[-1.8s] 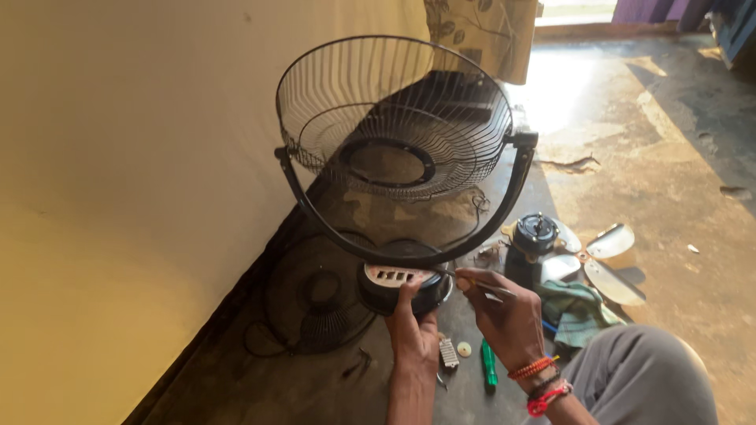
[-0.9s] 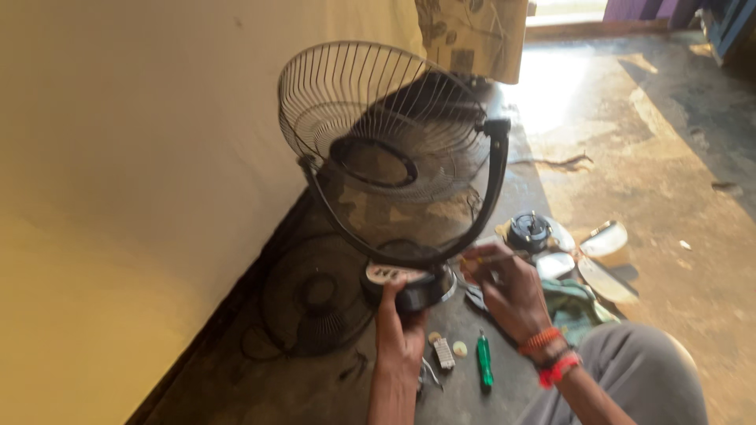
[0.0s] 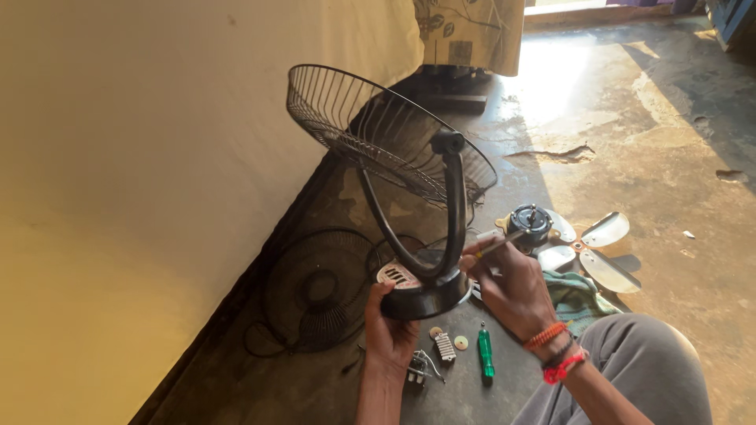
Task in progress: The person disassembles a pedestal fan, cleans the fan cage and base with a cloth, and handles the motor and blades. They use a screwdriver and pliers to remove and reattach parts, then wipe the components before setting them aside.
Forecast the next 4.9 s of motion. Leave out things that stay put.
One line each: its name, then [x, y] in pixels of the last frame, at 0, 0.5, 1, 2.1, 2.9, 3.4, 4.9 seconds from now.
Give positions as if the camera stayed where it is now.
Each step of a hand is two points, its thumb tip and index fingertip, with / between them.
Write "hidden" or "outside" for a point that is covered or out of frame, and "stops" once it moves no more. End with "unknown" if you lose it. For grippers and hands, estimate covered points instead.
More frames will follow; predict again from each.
black fan frame with wire cage and switch base: [402, 183] [394, 190] [389, 198] [397, 202] [388, 211] [384, 215] [413, 191]
thin yellow screwdriver: [489, 249] [481, 254] hidden [491, 251] [467, 249] [459, 254] [459, 295]
left hand: [389, 279]/[403, 273] [384, 286]/[406, 278] [384, 286]/[401, 280] [378, 283]/[399, 279] [398, 281]/[409, 272] [394, 285]/[407, 275] [402, 274]/[395, 260]
right hand: [469, 266]/[471, 253] [466, 268]/[468, 257] [464, 278]/[459, 270] [486, 251]/[484, 251] [471, 250]/[470, 244] [462, 248]/[465, 244] [449, 292]/[445, 284]

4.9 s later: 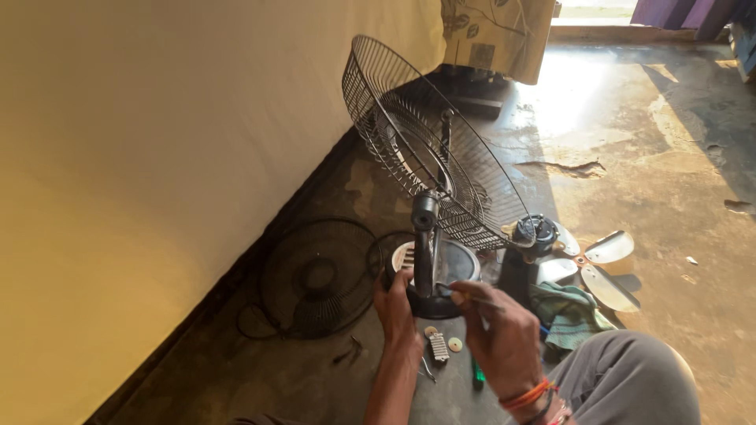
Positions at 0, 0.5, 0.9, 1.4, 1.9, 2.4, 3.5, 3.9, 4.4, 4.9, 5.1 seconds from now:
black fan frame with wire cage and switch base: [428, 189] [427, 190] [426, 192] [433, 189] [397, 191] [456, 194] [464, 158] [450, 149] [457, 147] [451, 144] [439, 138]
thin yellow screwdriver: [467, 297] [467, 299] [459, 307] [452, 314] [448, 319] [437, 324] stops
left hand: [408, 272]/[403, 257] [410, 275]/[402, 260] [411, 276]/[403, 265] [389, 266]/[364, 258] [367, 268]/[341, 263] [394, 243]/[356, 228] [407, 195]/[379, 194] [422, 226]/[399, 210] [417, 209]/[411, 176] [423, 219]/[401, 195] [430, 226]/[397, 199]
right hand: [458, 293]/[455, 285] [460, 297]/[457, 286] [465, 263]/[460, 250] [483, 280]/[478, 273] [464, 337]/[440, 311] [493, 182]/[500, 160] [472, 167]/[467, 154] [440, 153]/[441, 144] [470, 146]/[469, 138] [454, 139]/[457, 131] [438, 126]/[440, 113]

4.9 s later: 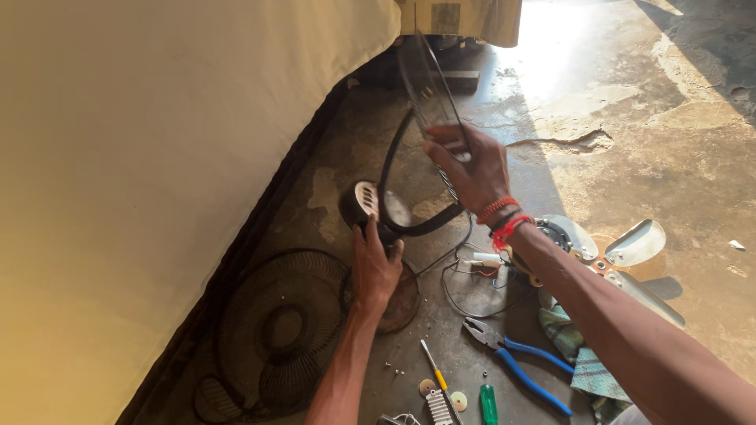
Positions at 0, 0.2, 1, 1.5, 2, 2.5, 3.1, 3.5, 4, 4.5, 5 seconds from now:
black fan frame with wire cage and switch base: [425, 148] [408, 148] [383, 215] [398, 222] [405, 228] [359, 221] [382, 213] [367, 201] [380, 186] [387, 222] [402, 232]
green checked cloth: [587, 364] [587, 364] [587, 364] [538, 334] [429, 369] [464, 283] [474, 330] [465, 366] [456, 309] [446, 300] [479, 352]
left hand: [402, 243]/[369, 215] [411, 255]/[365, 224] [364, 320]/[357, 307] [375, 329]/[354, 307] [378, 343]/[361, 326] [362, 338]/[365, 319] [373, 327]/[372, 307] [357, 312]/[340, 294] [379, 282]/[384, 284] [410, 288]/[397, 273] [451, 292]/[452, 277]
right hand: [428, 147]/[432, 133] [402, 141]/[404, 121] [579, 292]/[558, 277] [562, 340]/[532, 311] [429, 342]/[411, 319] [472, 259]/[461, 238] [479, 311]/[452, 282] [483, 332]/[476, 304] [453, 279]/[451, 255] [457, 291]/[449, 272] [456, 305]/[460, 280]

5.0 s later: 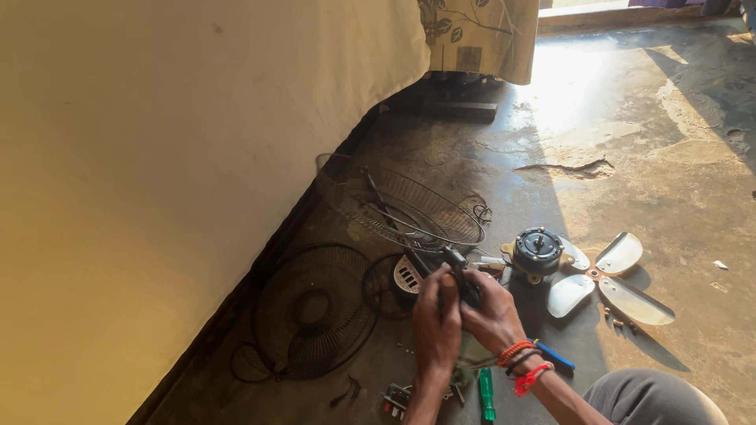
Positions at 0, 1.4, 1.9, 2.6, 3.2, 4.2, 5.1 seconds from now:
black fan frame with wire cage and switch base: [411, 230] [418, 269] [418, 269] [418, 269] [425, 213] [412, 163] [413, 160]
green checked cloth: [470, 336] [381, 345] [332, 292] [426, 372] [451, 335] [488, 250] [468, 268]
left hand: [447, 280]/[450, 272] [338, 310]/[338, 302] [316, 277]/[346, 263] [362, 290]/[365, 274] [435, 191]/[407, 180] [336, 172]/[321, 149] [368, 188]/[342, 156]
right hand: [453, 296]/[458, 278] [394, 296]/[391, 271] [347, 292]/[324, 259] [434, 361]/[409, 329] [441, 287]/[457, 295] [479, 210]/[481, 215] [467, 230]/[466, 230]

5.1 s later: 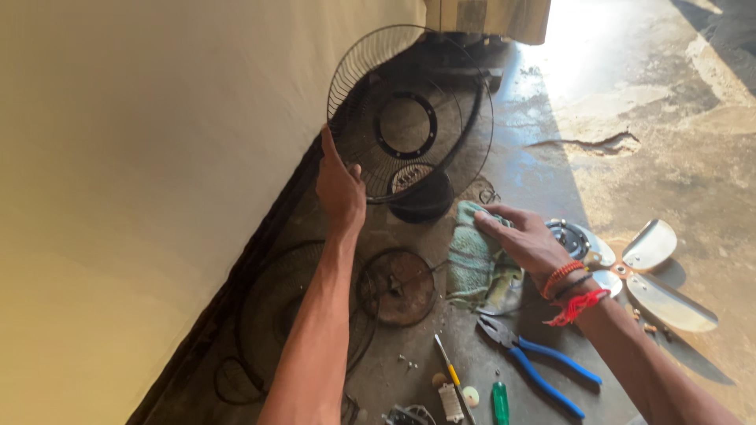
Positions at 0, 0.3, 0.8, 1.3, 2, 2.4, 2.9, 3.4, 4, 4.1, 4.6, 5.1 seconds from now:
green checked cloth: [482, 262] [508, 253] [525, 308] [523, 305] [534, 320] [531, 322] [518, 315] [447, 260] [392, 264] [344, 284] [406, 266] [383, 265]
round rusty metal base plate: [398, 287] [398, 287] [390, 273] [382, 248] [415, 251] [403, 281] [405, 248] [394, 289] [370, 289] [382, 280] [369, 295] [347, 300]
left hand: [357, 164]/[322, 126] [377, 182]/[361, 182] [413, 305]/[410, 295] [358, 238]/[357, 229] [386, 273]/[366, 269] [390, 292]/[374, 279] [395, 255]/[379, 262] [353, 296]/[364, 279] [320, 306]/[335, 287] [329, 307]/[347, 284] [322, 314]/[337, 290] [295, 317]/[321, 289]
right hand: [480, 216]/[477, 214] [490, 215]/[493, 205] [497, 270]/[493, 259] [497, 266]/[492, 254] [515, 279]/[517, 263] [511, 278]/[516, 264] [500, 273]/[500, 254] [425, 266]/[394, 239] [425, 298]/[382, 284] [385, 327]/[343, 296] [420, 279]/[389, 244] [398, 270]/[359, 245]

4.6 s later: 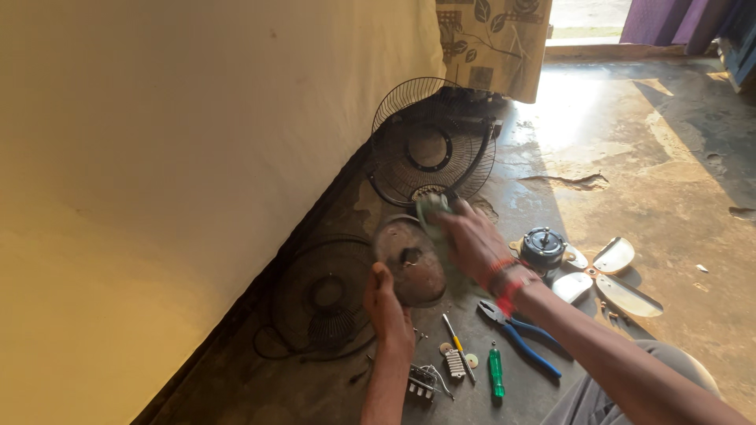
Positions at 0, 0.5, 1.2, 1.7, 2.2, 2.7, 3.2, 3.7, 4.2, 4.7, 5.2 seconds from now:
green checked cloth: [442, 234] [405, 245] [475, 268] [475, 294] [491, 283] [522, 287] [542, 291] [552, 283] [544, 275] [597, 267] [597, 267]
round rusty metal base plate: [410, 260] [399, 255] [433, 227] [414, 248] [421, 250] [443, 262] [466, 299] [471, 313] [467, 299] [472, 292] [486, 241]
thin black rubber rim strip: hidden hidden hidden [441, 213] [443, 216] [467, 228] [473, 254] [469, 259] [466, 252] [461, 247] [417, 282]
left hand: [378, 266]/[385, 258] [364, 260]/[379, 249] [399, 232]/[410, 222] [368, 258]/[378, 244] [383, 260]/[386, 256] [403, 268]/[397, 264] [457, 246]/[454, 244] [446, 255]/[447, 266] [453, 243]/[448, 257] [447, 247]/[444, 258] [396, 251]/[397, 260]
right hand: [451, 243]/[430, 218] [435, 239]/[408, 221] [476, 230]/[481, 212] [464, 242]/[474, 250] [463, 239]/[468, 242] [487, 258]/[491, 256] [498, 266]/[494, 263] [498, 274]/[494, 277] [499, 260]/[497, 256] [491, 256]/[478, 241] [530, 236]/[522, 217]

